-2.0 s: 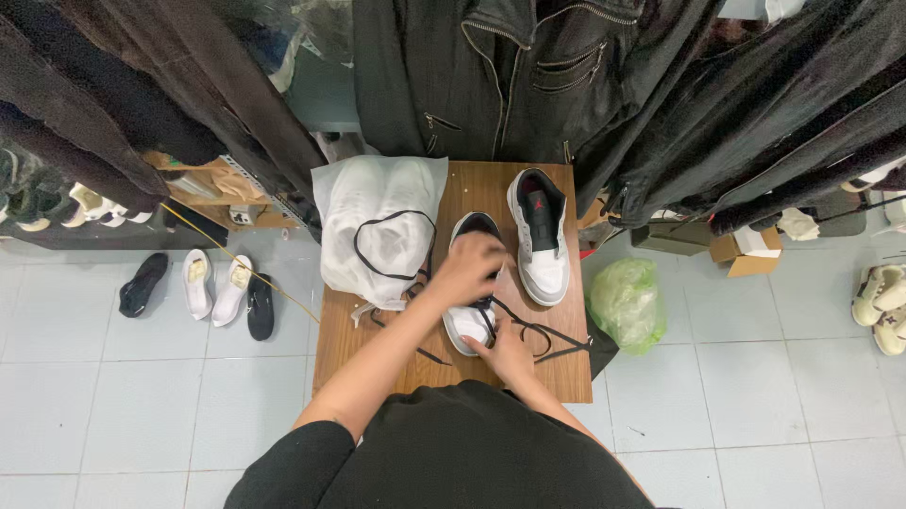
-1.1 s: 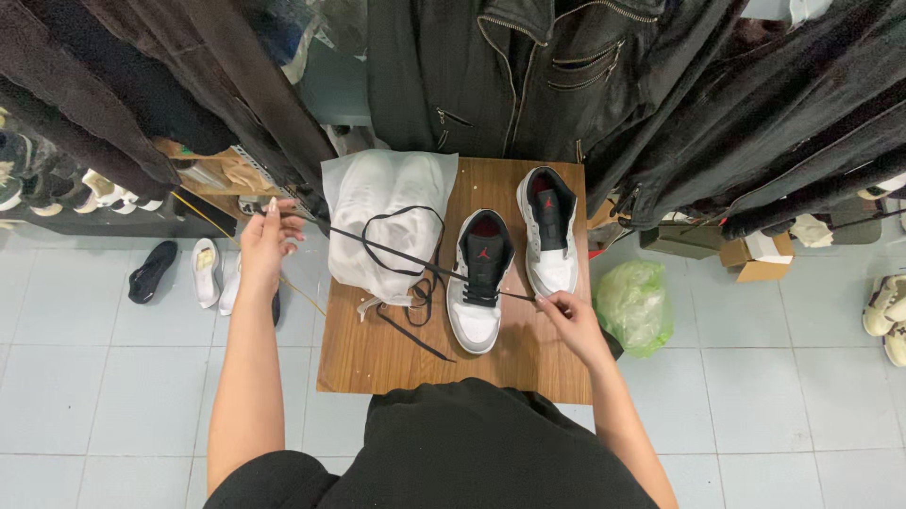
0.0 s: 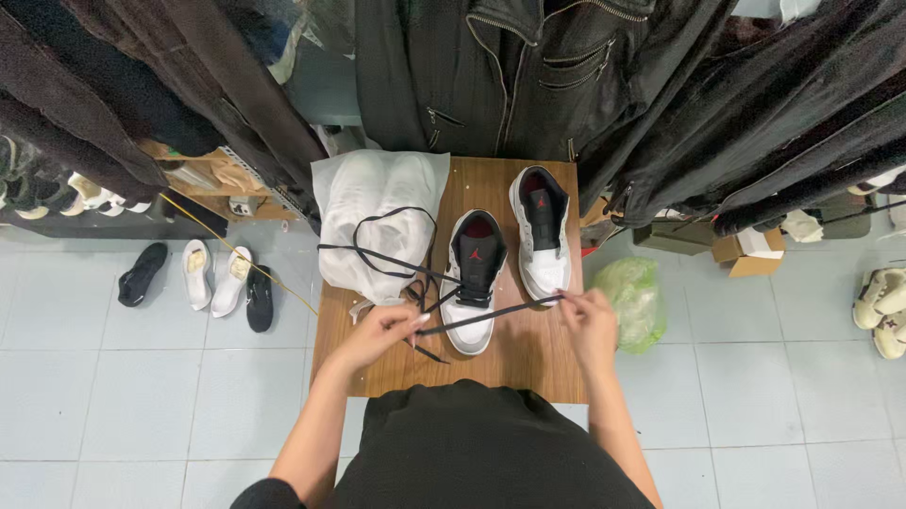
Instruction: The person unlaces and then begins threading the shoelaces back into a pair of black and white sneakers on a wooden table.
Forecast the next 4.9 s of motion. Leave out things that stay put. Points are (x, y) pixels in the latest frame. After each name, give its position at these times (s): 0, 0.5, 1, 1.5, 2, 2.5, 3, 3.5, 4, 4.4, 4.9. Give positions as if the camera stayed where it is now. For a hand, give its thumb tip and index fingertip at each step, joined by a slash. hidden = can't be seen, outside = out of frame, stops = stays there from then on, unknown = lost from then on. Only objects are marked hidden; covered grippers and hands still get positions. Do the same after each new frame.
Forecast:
black shoelace: (467, 308) (459, 309) (471, 300) (485, 295) (490, 292) (492, 296) (494, 291) (493, 296) (500, 289) stops
left hand: (420, 323)/(416, 337) (403, 351)/(406, 354) (443, 311)/(442, 300) (488, 276)/(489, 277) (490, 276)/(489, 276) (490, 276)/(490, 277) (492, 274)/(492, 275) (492, 275)/(492, 276) (498, 274)/(498, 275) stops
right hand: (563, 303)/(564, 292) (524, 291)/(524, 284) (512, 278)/(515, 279) (506, 275)/(518, 273) (504, 277)/(514, 273) (507, 277)/(509, 280) (506, 275)/(504, 278) (514, 275)/(506, 284) (512, 270)/(509, 279) (511, 269)/(508, 277) (513, 273)/(511, 262)

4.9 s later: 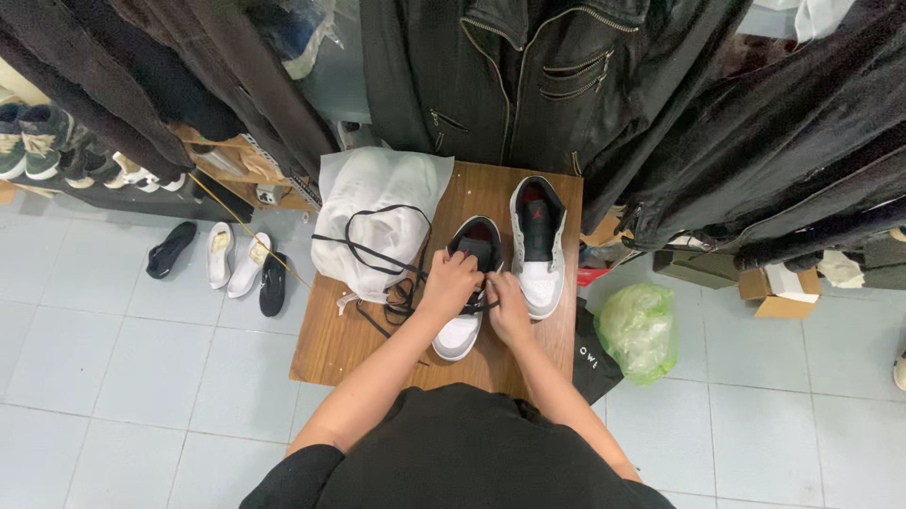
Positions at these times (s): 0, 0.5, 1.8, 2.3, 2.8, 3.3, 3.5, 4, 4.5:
black shoelace: (476, 303) (427, 275) (465, 295) (465, 295) (465, 295) (458, 292) (444, 286) (396, 268) (409, 269)
left hand: (476, 282)/(474, 282) (265, 229)/(266, 235) (479, 249)/(474, 239) (490, 251)/(479, 242) (449, 249)/(453, 238) (417, 277)/(416, 269) (364, 254)/(365, 240) (224, 190)/(220, 174) (276, 197)/(272, 179)
right hand: (491, 287)/(490, 275) (496, 289)/(489, 274) (527, 370)/(533, 349) (444, 351)/(473, 323) (456, 332)/(484, 308) (480, 250)/(491, 245) (478, 251)/(489, 244) (452, 299)/(451, 288) (485, 297)/(482, 301)

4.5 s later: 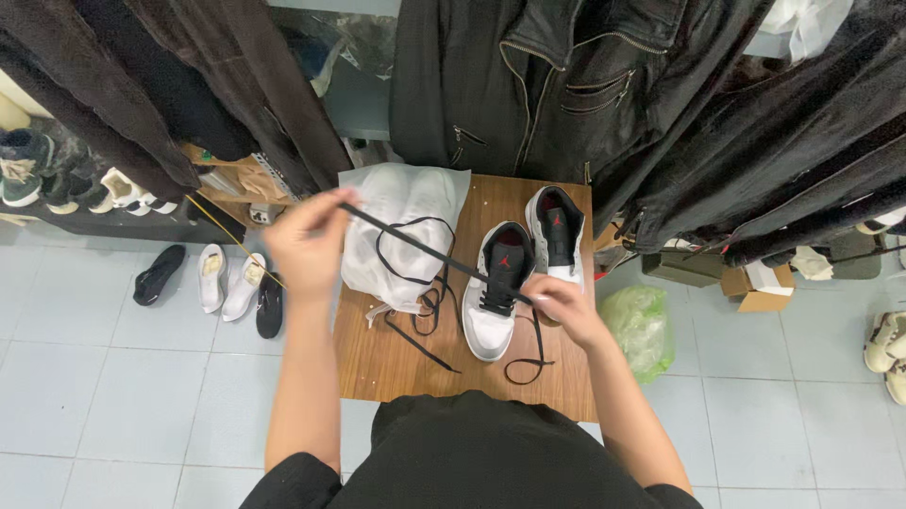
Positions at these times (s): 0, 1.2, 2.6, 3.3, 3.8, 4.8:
black shoelace: (467, 274) (468, 303) (505, 290) (529, 304) (503, 299) (516, 309)
left hand: (342, 211)/(342, 192) (475, 281)/(473, 282) (479, 272)/(486, 265) (486, 277)/(486, 257) (516, 257)/(508, 246) (491, 263)/(486, 254)
right hand: (535, 298)/(531, 302) (493, 283)/(492, 277) (578, 262)/(580, 268) (788, 373)/(769, 372) (487, 334)/(515, 316) (532, 299)/(536, 287)

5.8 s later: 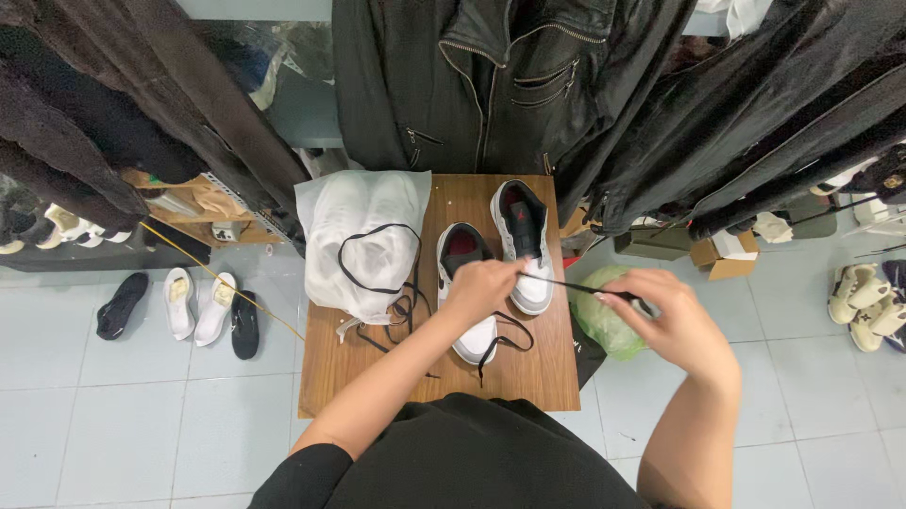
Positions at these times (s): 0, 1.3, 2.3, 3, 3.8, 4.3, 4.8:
black shoelace: (527, 286) (516, 280) (522, 281) (536, 297) (508, 312) (489, 310) (485, 304)
left hand: (518, 278)/(529, 264) (478, 267)/(480, 255) (500, 273)/(501, 259) (542, 335)/(545, 310) (552, 362)/(548, 316) (466, 275)/(463, 241) (467, 282)/(473, 254)
right hand: (607, 304)/(610, 295) (673, 294)/(707, 278) (696, 291)/(736, 272) (792, 296)/(798, 287) (619, 276)/(615, 269) (494, 291)/(493, 288) (487, 294)/(490, 289)

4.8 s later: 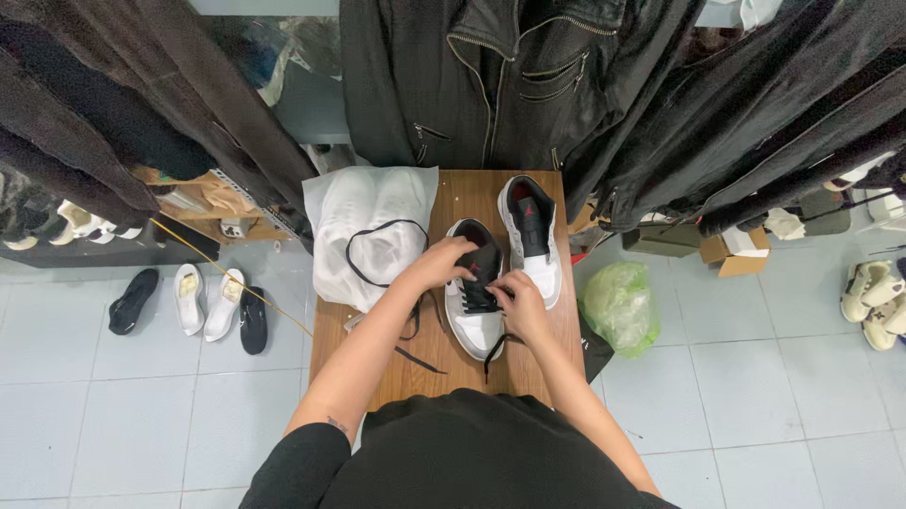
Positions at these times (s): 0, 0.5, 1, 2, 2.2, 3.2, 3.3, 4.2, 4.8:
left hand: (471, 279)/(478, 251) (481, 269)/(477, 256) (480, 268)/(479, 255) (480, 267)/(477, 257) (484, 266)/(476, 250) (485, 266)/(477, 249) (485, 264)/(476, 249) (477, 303)/(476, 290) (480, 298)/(479, 294)

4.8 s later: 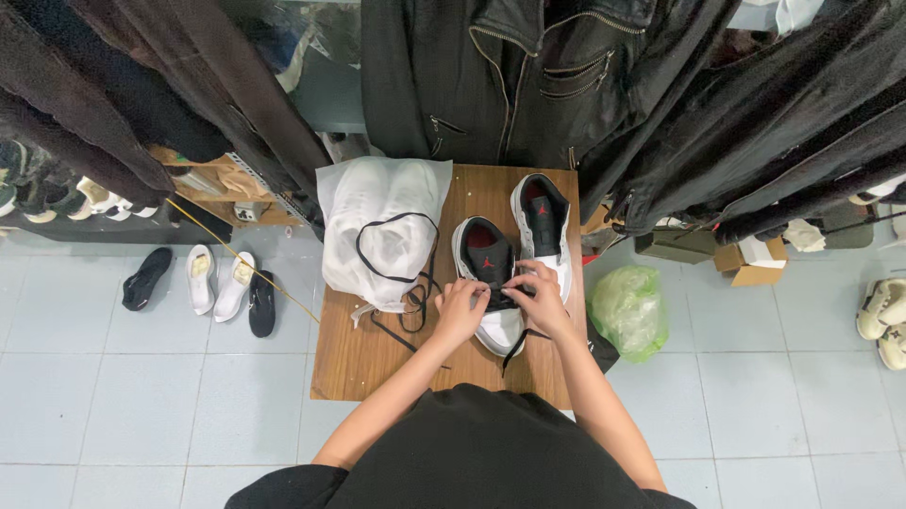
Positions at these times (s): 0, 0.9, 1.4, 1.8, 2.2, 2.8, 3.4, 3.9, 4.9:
black and white sneaker: (490, 286) (488, 285) (487, 286) (487, 286) (484, 286) (485, 289) (486, 291) (481, 294) (483, 302)
black shoelace: (495, 297) (495, 296) (493, 297) (492, 297) (489, 299) (485, 301) (487, 304) (488, 310) (486, 313)
left hand: (487, 296)/(487, 291) (489, 302)/(487, 289) (487, 298)/(483, 286) (483, 299)/(481, 290) (485, 288)/(479, 290) (479, 289)/(478, 292) (484, 292)/(477, 291) (479, 295)/(468, 296) (473, 300)/(469, 298)
right hand: (508, 294)/(510, 285) (503, 286)/(504, 281) (499, 286)/(499, 283) (498, 285)/(496, 284) (498, 288)/(499, 286) (493, 290)/(496, 288) (495, 302)/(495, 293) (502, 283)/(511, 260) (491, 305)/(496, 296)

